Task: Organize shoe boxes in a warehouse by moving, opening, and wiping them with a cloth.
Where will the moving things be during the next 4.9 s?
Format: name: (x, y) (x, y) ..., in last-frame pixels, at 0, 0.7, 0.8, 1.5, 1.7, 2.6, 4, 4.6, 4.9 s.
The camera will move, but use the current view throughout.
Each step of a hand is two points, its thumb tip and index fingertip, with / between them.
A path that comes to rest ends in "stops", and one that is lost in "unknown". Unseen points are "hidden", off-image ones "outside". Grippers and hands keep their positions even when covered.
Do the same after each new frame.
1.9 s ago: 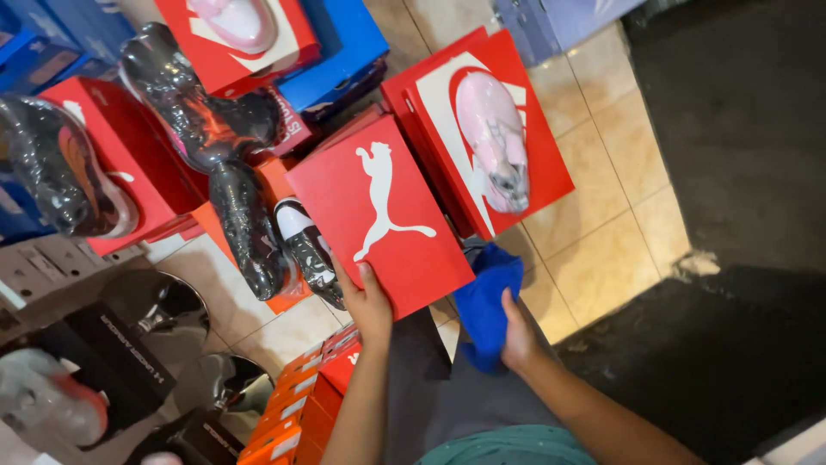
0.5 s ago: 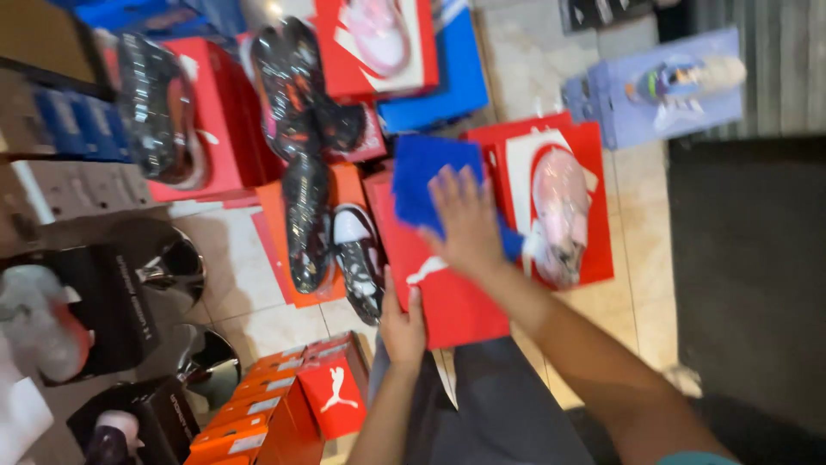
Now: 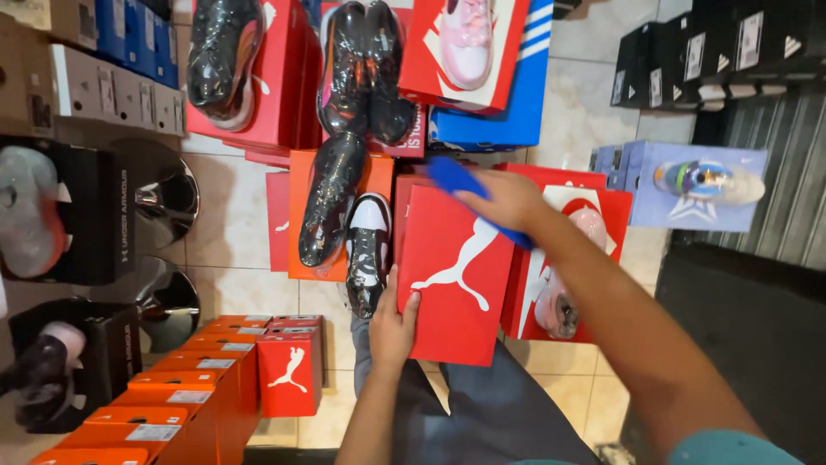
blue cloth: (462, 187) (475, 187) (437, 261) (524, 245) (531, 211) (428, 367) (423, 259) (452, 357) (616, 253)
red Puma shoe box: (452, 271) (449, 276) (459, 278) (462, 272) (462, 271) (472, 266) (454, 271) (470, 266) (534, 274)
left hand: (417, 295)/(395, 266) (416, 298)/(396, 270) (410, 296)/(400, 271) (419, 293)/(407, 266) (422, 292)/(409, 266) (438, 300)/(415, 265) (414, 223)/(401, 213) (436, 346)/(436, 312) (626, 268)/(620, 225)
right hand: (460, 197)/(466, 180) (465, 244)/(471, 195) (446, 311)/(436, 261) (502, 245)/(522, 230) (516, 216)/(528, 205) (477, 358)/(467, 348) (469, 282)/(513, 247) (549, 281)/(565, 245) (678, 315)/(633, 271)

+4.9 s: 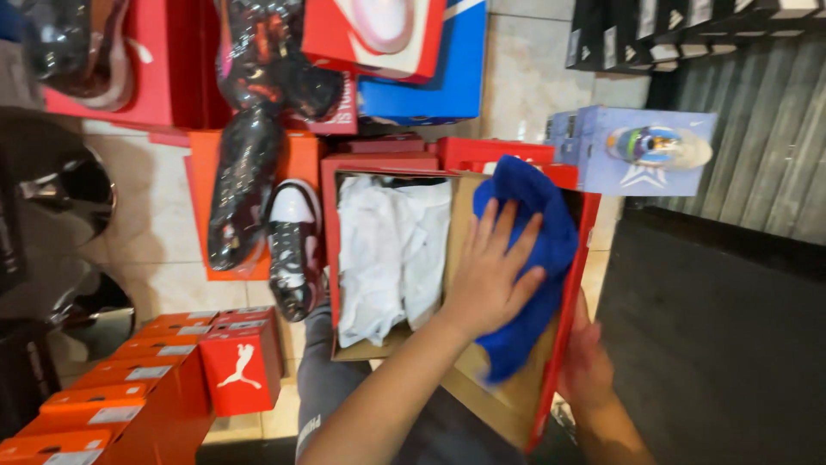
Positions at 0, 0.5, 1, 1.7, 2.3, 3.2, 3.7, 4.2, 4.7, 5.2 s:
blue cloth: (532, 252) (568, 240) (572, 247) (584, 235) (574, 276) (569, 217) (531, 236) (466, 382) (327, 445) (368, 415)
red Puma shoe box: (445, 278) (488, 271) (472, 270) (466, 274) (479, 266) (459, 264) (467, 268) (470, 278) (376, 268) (383, 274)
left hand: (542, 270)/(537, 219) (583, 251)/(559, 201) (579, 278)/(589, 231) (592, 249)/(605, 209) (558, 309)/(579, 281) (590, 229)/(578, 182) (544, 253)/(541, 202) (445, 406)/(464, 354) (351, 407)/(326, 418) (358, 372)/(352, 348)
right hand: (592, 325)/(554, 268) (626, 302)/(589, 256) (618, 281)/(586, 264) (613, 277)/(582, 272) (628, 266)/(596, 237) (610, 274)/(577, 261) (618, 275)/(597, 246) (587, 321)/(581, 267) (324, 275)/(346, 224) (393, 217)/(402, 167)

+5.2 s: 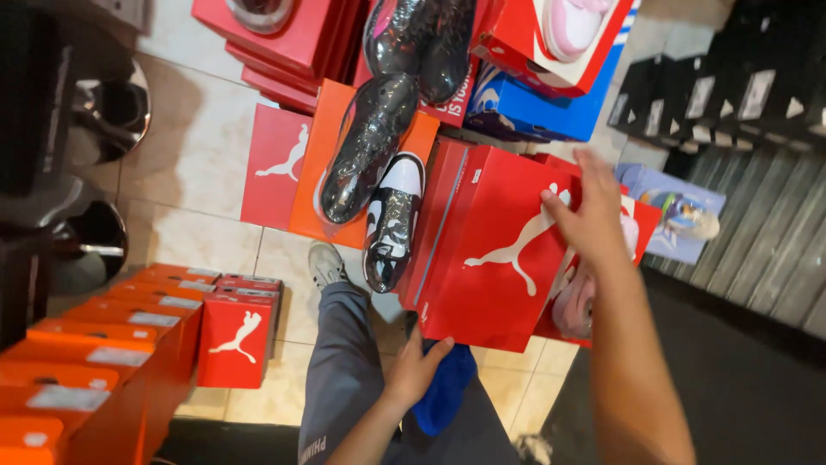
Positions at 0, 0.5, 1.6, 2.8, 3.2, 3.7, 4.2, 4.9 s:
blue cloth: (447, 387) (451, 407) (221, 433) (233, 286) (227, 201) (245, 185) (175, 221) outside
red Puma shoe box: (499, 252) (485, 270) (220, 363) (220, 352) stops
red Puma shoe box: (275, 168) (275, 168) (275, 168) (275, 168) (275, 168) (252, 196) (204, 235) (372, 382)
left hand: (447, 343)/(431, 320) (429, 344)/(421, 328) (189, 406)/(205, 411) (204, 289)/(183, 276) (221, 227)/(237, 230) (221, 220)/(211, 228) (182, 272)/(156, 275) outside/(293, 456)
right hand: (549, 197)/(574, 153) (541, 227)/(544, 194) (227, 339)/(233, 319) (212, 288)/(226, 273) (218, 213)/(239, 190) (254, 194)/(259, 184) (192, 236)/(203, 229) outside/(467, 451)

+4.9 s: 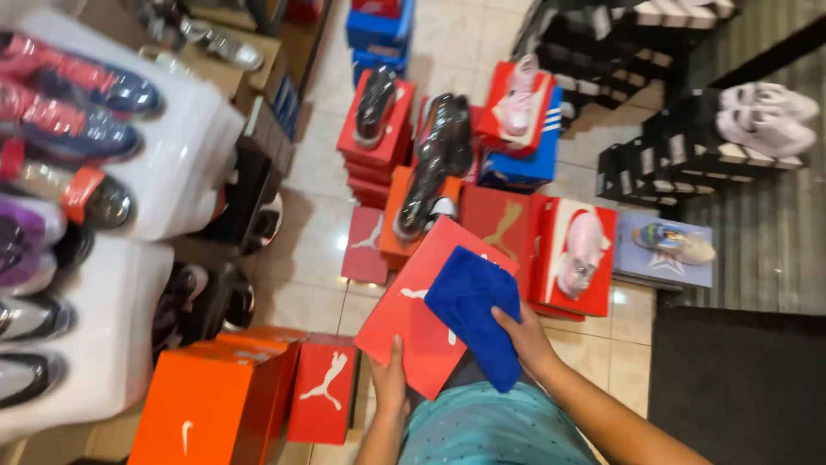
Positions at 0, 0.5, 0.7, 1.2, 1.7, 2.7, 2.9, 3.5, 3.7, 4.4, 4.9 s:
blue cloth: (475, 307) (606, 290) (599, 254) (503, 211) (511, 198) (527, 196) (498, 186) (479, 199) (511, 171) (484, 215) (490, 194)
red Puma shoe box: (432, 304) (488, 248) (495, 252) (504, 242) (486, 235) (487, 239) (492, 239) (494, 233) (491, 226) (490, 220) (498, 222)
left hand: (395, 341)/(391, 334) (476, 279)/(457, 283) (485, 271)/(460, 294) (476, 247)/(474, 234) (462, 228)/(455, 220) (476, 237)/(458, 221) (476, 237)/(458, 221) (462, 233)/(457, 220) (468, 226)/(459, 209) (458, 224)/(460, 214) (454, 226)/(460, 216)
right hand: (496, 313)/(490, 301) (625, 287)/(616, 273) (604, 253)/(609, 235) (505, 239)/(506, 214) (495, 212)/(518, 196) (506, 180)/(508, 183) (476, 171)/(472, 171) (472, 228)/(468, 201) (496, 200)/(497, 172) (459, 239)/(470, 208) (465, 212)/(476, 186)

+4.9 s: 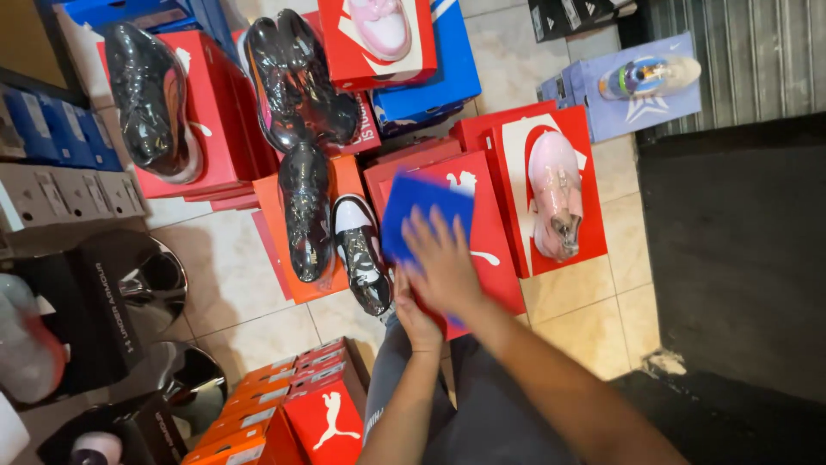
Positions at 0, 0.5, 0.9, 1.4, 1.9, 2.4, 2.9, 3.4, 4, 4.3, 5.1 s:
blue cloth: (426, 222) (443, 214) (509, 219) (521, 241) (517, 227) (536, 244) (553, 276) (486, 315) (474, 324) (480, 319) (459, 235)
red Puma shoe box: (454, 245) (454, 238) (455, 234) (465, 230) (464, 236) (468, 230) (472, 237) (474, 221) (469, 228) (467, 232) (460, 222)
left hand: (400, 301)/(400, 261) (397, 275)/(404, 252) (394, 244)/(388, 229) (413, 213)/(398, 192) (430, 210)/(410, 186) (431, 208)/(411, 184) (434, 214)/(415, 191) (433, 207)/(410, 186) (428, 207)/(407, 186) (425, 209)/(404, 187) (496, 264)/(480, 230)
right hand: (405, 265)/(400, 223) (421, 258)/(418, 217) (476, 258)/(486, 219) (504, 250)/(524, 212) (491, 184)/(494, 172) (518, 226)/(519, 200) (535, 269)/(533, 233) (535, 308)/(502, 286) (528, 309)/(503, 300) (568, 270)/(548, 263) (490, 198)/(473, 181)

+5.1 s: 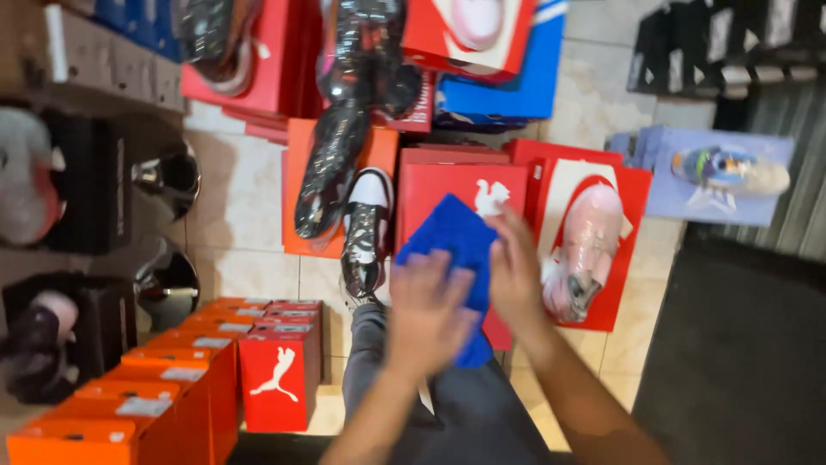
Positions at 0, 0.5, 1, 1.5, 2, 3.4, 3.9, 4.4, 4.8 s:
blue cloth: (450, 265) (404, 228) (395, 268) (403, 359) (403, 345) (492, 194) (485, 200) (488, 203) (487, 298)
red Puma shoe box: (458, 252) (440, 269) (433, 270) (431, 268) (428, 267) (448, 254) (440, 254) (436, 238) (457, 245)
left hand: (476, 308)/(471, 269) (395, 191)/(386, 176) (388, 245)/(381, 227) (387, 356)/(377, 336) (382, 364)/(379, 345) (411, 245)/(386, 223) (408, 244)/(385, 222) (396, 242)/(393, 216) (401, 249)/(405, 220)
right hand: (495, 242)/(485, 218) (435, 242)/(451, 196) (424, 246)/(446, 199) (426, 242)/(448, 198) (425, 244)/(447, 198) (462, 165)/(470, 162) (472, 165)/(484, 153) (449, 232)/(465, 191) (433, 335)/(453, 299)

